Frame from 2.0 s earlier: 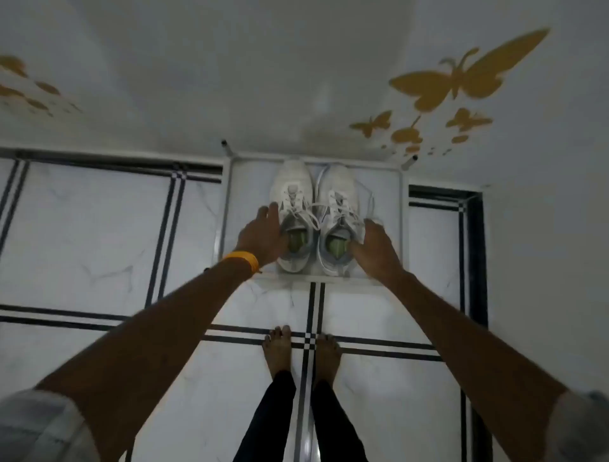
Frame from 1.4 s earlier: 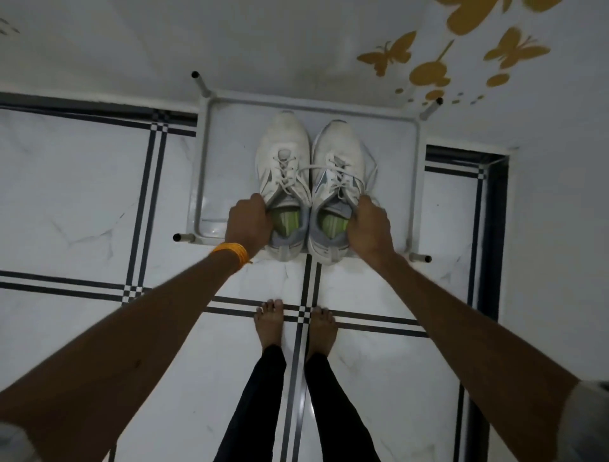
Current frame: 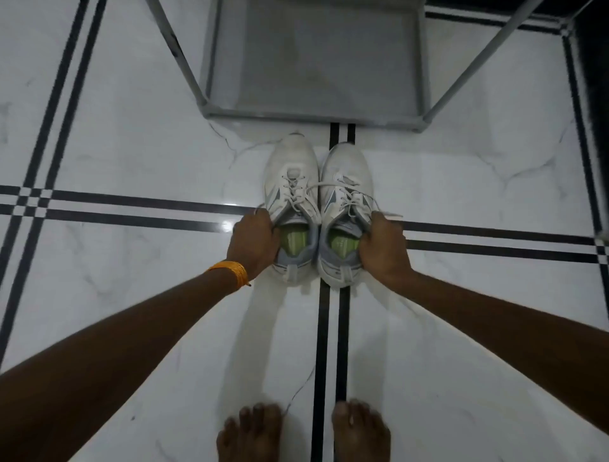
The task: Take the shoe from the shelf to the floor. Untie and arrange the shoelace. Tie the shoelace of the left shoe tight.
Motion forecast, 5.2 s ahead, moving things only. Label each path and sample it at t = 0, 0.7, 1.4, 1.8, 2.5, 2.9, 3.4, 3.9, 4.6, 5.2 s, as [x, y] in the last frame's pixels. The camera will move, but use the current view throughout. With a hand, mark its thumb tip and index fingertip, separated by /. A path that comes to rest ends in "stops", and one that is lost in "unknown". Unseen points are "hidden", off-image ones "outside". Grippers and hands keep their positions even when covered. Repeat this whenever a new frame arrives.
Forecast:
white sneaker: [292, 208] [293, 224] [294, 222] [293, 231] [292, 251] [292, 254] [291, 258] [292, 239] [292, 227] [294, 224]
white sneaker: [344, 213] [344, 244] stops
left hand: [279, 221]/[271, 222] [280, 204]/[277, 204] [295, 215]/[284, 204] [281, 197]/[258, 217] [334, 192]/[318, 177] [319, 137]/[311, 169] [307, 170]/[315, 162] [312, 161]/[308, 175] [218, 160]/[204, 166] [283, 206]/[280, 206]
right hand: [372, 233]/[370, 227] [315, 219]/[313, 222] [298, 217]/[317, 216] [307, 219]/[330, 228] [313, 131]/[322, 154] [307, 167]/[312, 172] [349, 30]/[335, 73] [340, 154]/[346, 143] [395, 177]/[410, 173] [316, 215]/[311, 218]

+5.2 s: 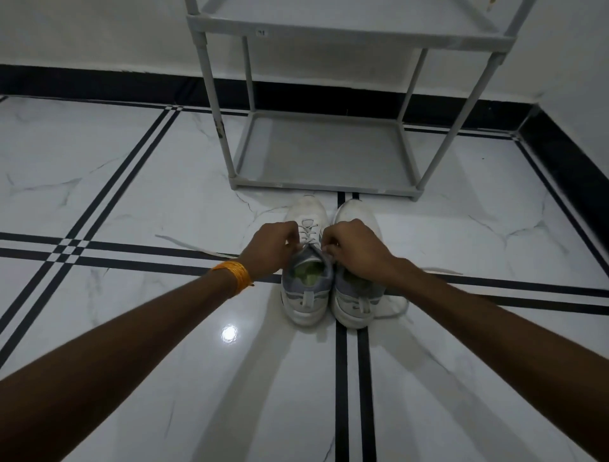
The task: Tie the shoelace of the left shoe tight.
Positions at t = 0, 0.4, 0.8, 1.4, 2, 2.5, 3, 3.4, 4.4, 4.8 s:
left hand: [297, 242]/[294, 244] [294, 248]/[292, 235] [279, 261]/[290, 245] [290, 205]/[300, 220] [313, 229]/[305, 227] [313, 226]/[308, 231] [315, 235]/[304, 229] [310, 231]/[308, 233] [274, 241]/[272, 239] [275, 234]/[268, 239]
right hand: [329, 248]/[324, 252] [331, 241]/[328, 245] [340, 256]/[339, 252] [321, 211]/[312, 213] [316, 228]/[325, 223] [315, 234]/[320, 226] [313, 238]/[310, 231] [318, 229]/[316, 234] [351, 248]/[355, 251] [343, 240]/[353, 251]

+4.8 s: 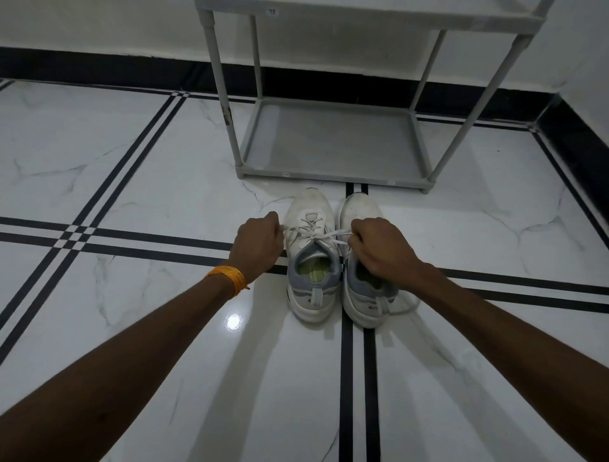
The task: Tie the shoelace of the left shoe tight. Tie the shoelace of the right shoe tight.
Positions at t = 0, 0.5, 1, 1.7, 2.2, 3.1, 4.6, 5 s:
white sneaker: [365, 260] [365, 260] [365, 260] [365, 260] [365, 260] [378, 262] [372, 271] [366, 269]
left hand: [283, 225]/[275, 229] [259, 229]/[259, 248] [268, 223]/[266, 210] [283, 273]/[287, 253] [281, 259]/[281, 238] [377, 246]/[375, 246] [361, 260]/[349, 263] [354, 256]/[338, 253]
right hand: [352, 232]/[363, 244] [364, 246]/[363, 241] [340, 224]/[349, 208] [347, 258]/[340, 249] [328, 263]/[329, 254] [395, 247]/[395, 257] [376, 260]/[397, 261] [368, 253]/[391, 256]

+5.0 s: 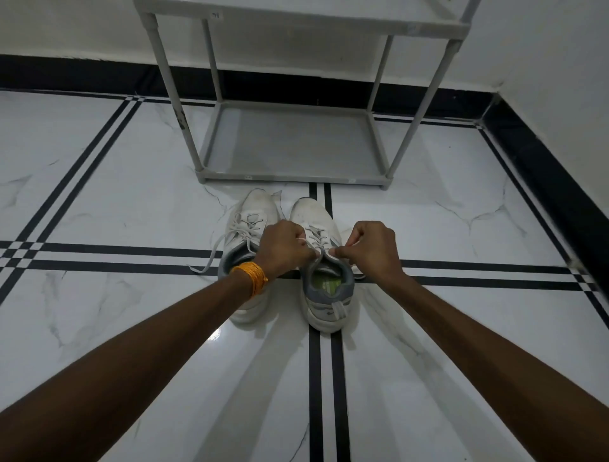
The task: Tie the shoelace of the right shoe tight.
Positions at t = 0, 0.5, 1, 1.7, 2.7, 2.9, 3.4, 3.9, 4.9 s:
white sneaker: [323, 264] [323, 266] [324, 267] [324, 267] [324, 266] [321, 265] [320, 264] [310, 262] [309, 263]
left hand: [316, 253]/[299, 251] [335, 203]/[314, 224] [344, 207]/[325, 206] [329, 209]/[338, 195] [330, 179]/[330, 189] [262, 202]/[270, 197] [312, 244]/[314, 240] [292, 247]/[294, 244] [303, 221]/[312, 224]
right hand: [329, 249]/[350, 250] [342, 192]/[340, 212] [330, 158]/[335, 174] [340, 145]/[344, 167] [331, 197]/[337, 197] [375, 210]/[389, 212] [337, 251]/[336, 246] [341, 251]/[336, 254] [327, 226]/[320, 220]

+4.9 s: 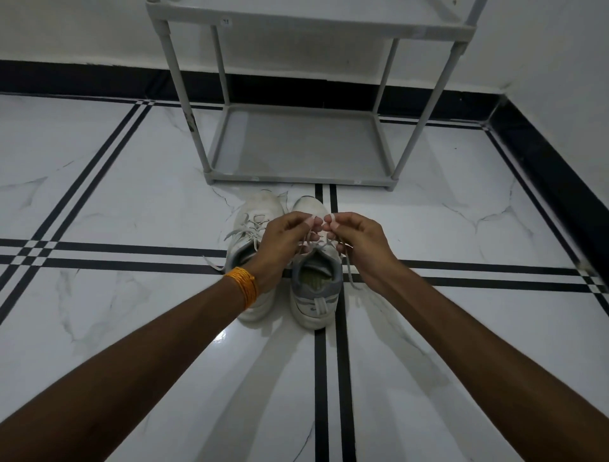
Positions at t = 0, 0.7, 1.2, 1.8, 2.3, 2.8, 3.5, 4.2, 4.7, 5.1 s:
left hand: [309, 221]/[318, 224] [322, 240]/[305, 228] [320, 233]/[314, 232] [320, 236]/[316, 228] [321, 230]/[320, 232] [317, 233]/[319, 235] [280, 241]/[281, 233] [268, 239]/[275, 240] [286, 231]/[296, 206] [306, 258]/[308, 250]
right hand: [333, 226]/[326, 220] [325, 238]/[336, 232] [325, 236]/[333, 224] [316, 242]/[321, 233] [328, 232]/[332, 235] [319, 233]/[328, 236] [357, 257]/[361, 262] [362, 258]/[368, 262] [354, 244]/[354, 227] [331, 252]/[338, 255]

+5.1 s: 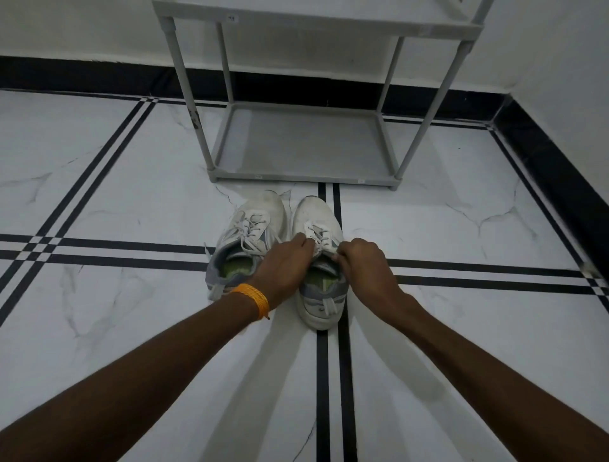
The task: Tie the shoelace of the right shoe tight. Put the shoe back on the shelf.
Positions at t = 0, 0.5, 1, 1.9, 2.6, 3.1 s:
white sneaker: [245, 247] [245, 247] [245, 247] [267, 193] hidden outside
white sneaker: [320, 261] [322, 263] [323, 264] [328, 235] outside outside
left hand: [309, 257]/[311, 249] [302, 257]/[302, 251] [297, 237]/[300, 230] [256, 250]/[252, 237] outside outside
right hand: [334, 250]/[341, 254] [348, 271]/[352, 265] [340, 245]/[347, 241] [349, 245]/[349, 231] outside outside

